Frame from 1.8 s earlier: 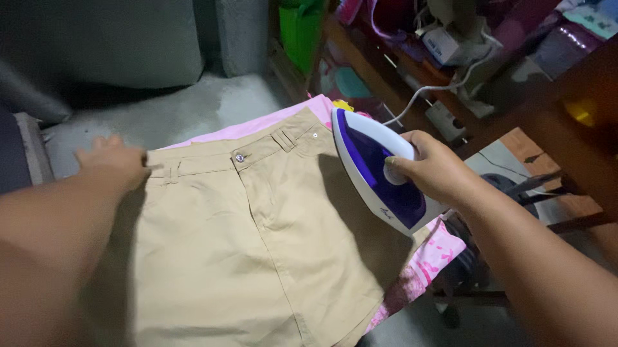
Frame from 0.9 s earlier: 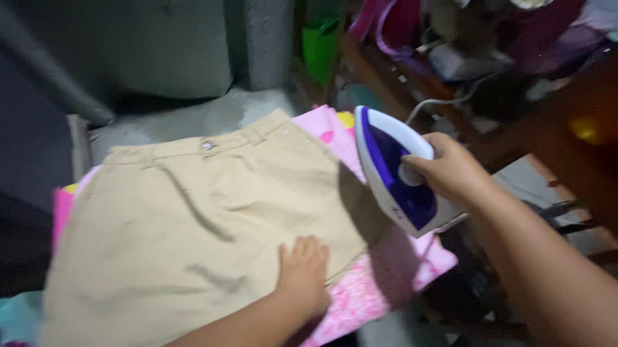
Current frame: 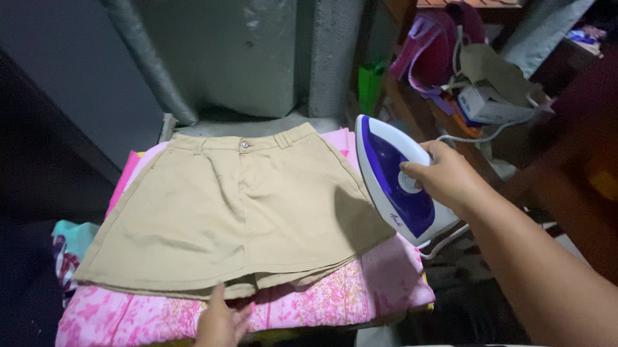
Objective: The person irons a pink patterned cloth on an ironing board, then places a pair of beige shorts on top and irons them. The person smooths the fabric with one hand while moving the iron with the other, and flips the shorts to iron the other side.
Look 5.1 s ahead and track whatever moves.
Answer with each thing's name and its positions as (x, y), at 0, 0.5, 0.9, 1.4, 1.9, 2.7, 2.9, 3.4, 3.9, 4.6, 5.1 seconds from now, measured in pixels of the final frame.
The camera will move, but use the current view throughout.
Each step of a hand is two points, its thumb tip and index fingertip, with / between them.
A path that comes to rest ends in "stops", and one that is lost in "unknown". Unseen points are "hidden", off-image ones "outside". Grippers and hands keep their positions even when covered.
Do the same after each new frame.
purple and white iron: (401, 181) (384, 183) (382, 192) (400, 200) (369, 212) (362, 198) (364, 201) (369, 193) (371, 190) (349, 199) (342, 213)
left hand: (221, 285)/(227, 283) (221, 256)/(217, 269) (241, 303)/(232, 323) (238, 293)/(243, 287) (290, 266)/(279, 212) (290, 275)/(299, 213) (289, 269)/(313, 216) (292, 273)/(319, 220) (290, 269)/(319, 218) (299, 271)/(286, 213) (286, 270)/(275, 213)
right hand: (403, 168)/(411, 159) (384, 171)/(391, 162) (381, 178)/(387, 169) (398, 182)/(405, 171) (365, 198)/(368, 169) (362, 190)/(358, 163) (361, 193)/(357, 164) (363, 180)/(360, 155) (361, 173)/(358, 151) (342, 188)/(339, 163) (336, 200)/(332, 176)

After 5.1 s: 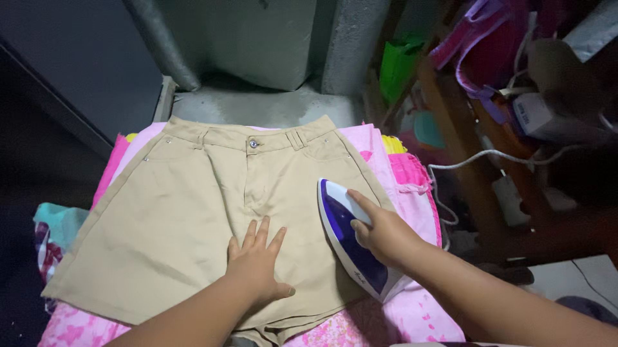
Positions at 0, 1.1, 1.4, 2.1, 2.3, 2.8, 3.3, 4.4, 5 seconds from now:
purple and white iron: (359, 239) (334, 218) (326, 236) (308, 236) (309, 240) (305, 244) (297, 254) (283, 217) (280, 209)
left hand: (290, 297)/(282, 228) (262, 289)/(260, 226) (259, 289)/(260, 226) (251, 292)/(251, 221) (249, 293)/(249, 220) (244, 296)/(248, 224) (241, 295)/(239, 226) (246, 284)/(235, 225) (241, 290)/(212, 239)
right hand: (354, 225)/(351, 193) (330, 209)/(332, 173) (321, 228)/(326, 189) (306, 229)/(311, 188) (306, 232)/(311, 191) (300, 235)/(305, 194) (296, 246)/(301, 204) (279, 205)/(281, 167) (278, 200)/(267, 166)

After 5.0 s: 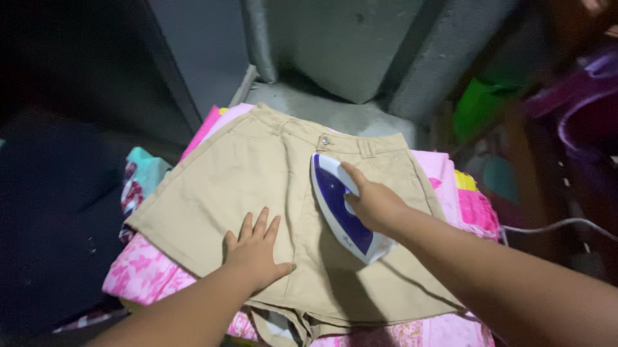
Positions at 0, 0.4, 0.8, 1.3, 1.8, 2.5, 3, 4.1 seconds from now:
purple and white iron: (348, 207) (364, 236) (351, 217) (366, 220) (321, 229) (300, 186) (301, 196) (276, 222)
left hand: (291, 271)/(275, 216) (262, 250)/(246, 212) (180, 219)/(161, 202) (165, 210)/(159, 215) (200, 223)/(200, 177) (213, 249)/(223, 185) (215, 251)/(223, 184) (204, 247)/(216, 187)
right hand: (349, 199)/(346, 164) (364, 227)/(362, 187) (354, 208)/(364, 169) (365, 211)/(392, 173) (326, 215)/(348, 181) (296, 174)/(317, 145) (297, 181)/(319, 152) (280, 210)/(293, 178)

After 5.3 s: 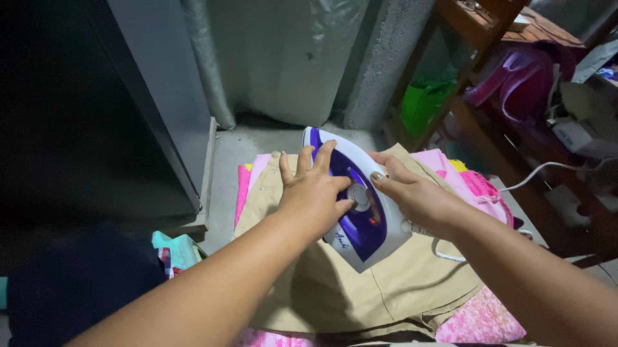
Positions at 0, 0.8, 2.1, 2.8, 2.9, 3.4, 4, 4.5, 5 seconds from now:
purple and white iron: (357, 200) (329, 228) (305, 289) (323, 292) (303, 285) (313, 257) (291, 226) (314, 209) (328, 197)
left hand: (351, 209)/(351, 186) (259, 241)/(234, 214) (214, 290)/(220, 291) (215, 292)/(219, 296) (214, 293)/(220, 297) (216, 295)/(220, 297) (213, 303)/(215, 307) (258, 265)/(237, 231) (282, 295)/(259, 239)
right hand: (373, 179)/(365, 160) (326, 227)/(327, 190) (313, 288)/(291, 257) (332, 291)/(309, 258) (313, 283)/(292, 252) (323, 256)/(303, 227) (297, 220)/(280, 196) (323, 205)/(307, 183) (329, 192)/(314, 171)

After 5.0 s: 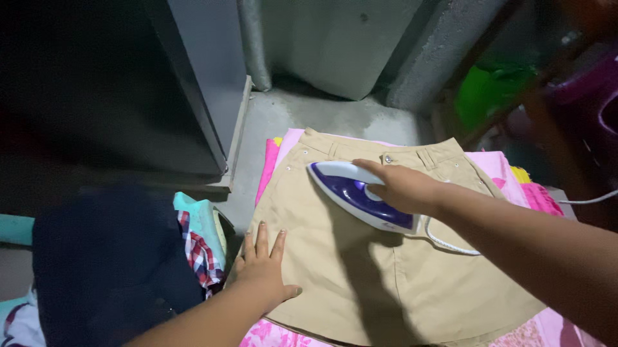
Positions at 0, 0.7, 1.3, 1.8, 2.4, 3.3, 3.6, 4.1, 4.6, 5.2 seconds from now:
purple and white iron: (365, 196) (363, 177) (371, 148) (404, 195) (404, 222) (425, 281) (467, 313) (468, 328) outside outside
left hand: (298, 293)/(282, 227) (300, 296)/(282, 230) (298, 295)/(281, 229) (297, 276)/(319, 234) (290, 276)/(317, 239) (301, 289)/(319, 238) (298, 287)/(317, 239) (311, 288)/(295, 251) (304, 292)/(290, 265) (284, 315)/(292, 275)
right hand: (368, 190)/(353, 162) (364, 168)/(353, 142) (375, 137)/(375, 115) (406, 177)/(415, 155) (406, 204)/(420, 180) (429, 268)/(439, 235) (474, 287)/(475, 272) (463, 318)/(474, 304) outside/(467, 327) outside/(446, 331)

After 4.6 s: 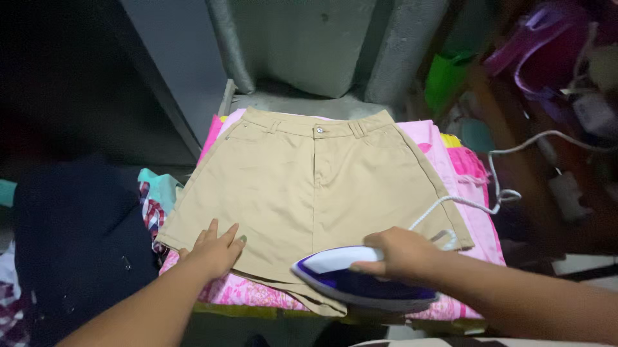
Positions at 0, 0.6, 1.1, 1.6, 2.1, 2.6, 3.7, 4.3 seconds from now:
purple and white iron: (365, 278) (336, 280) (313, 290) (350, 282) (360, 284) (335, 276) (458, 213) (450, 195)
left hand: (241, 242)/(234, 224) (220, 259)/(232, 228) (222, 262)/(232, 231) (230, 256)/(236, 231) (232, 253)/(245, 233) (232, 251)/(246, 232) (365, 257)/(357, 206) (362, 265)/(357, 209)
right hand: (354, 270)/(368, 258) (331, 280)/(348, 261) (308, 292)/(326, 271) (347, 284)/(367, 269) (352, 280)/(371, 265) (328, 269)/(346, 256) (468, 190)/(471, 202) (451, 166)/(460, 176)

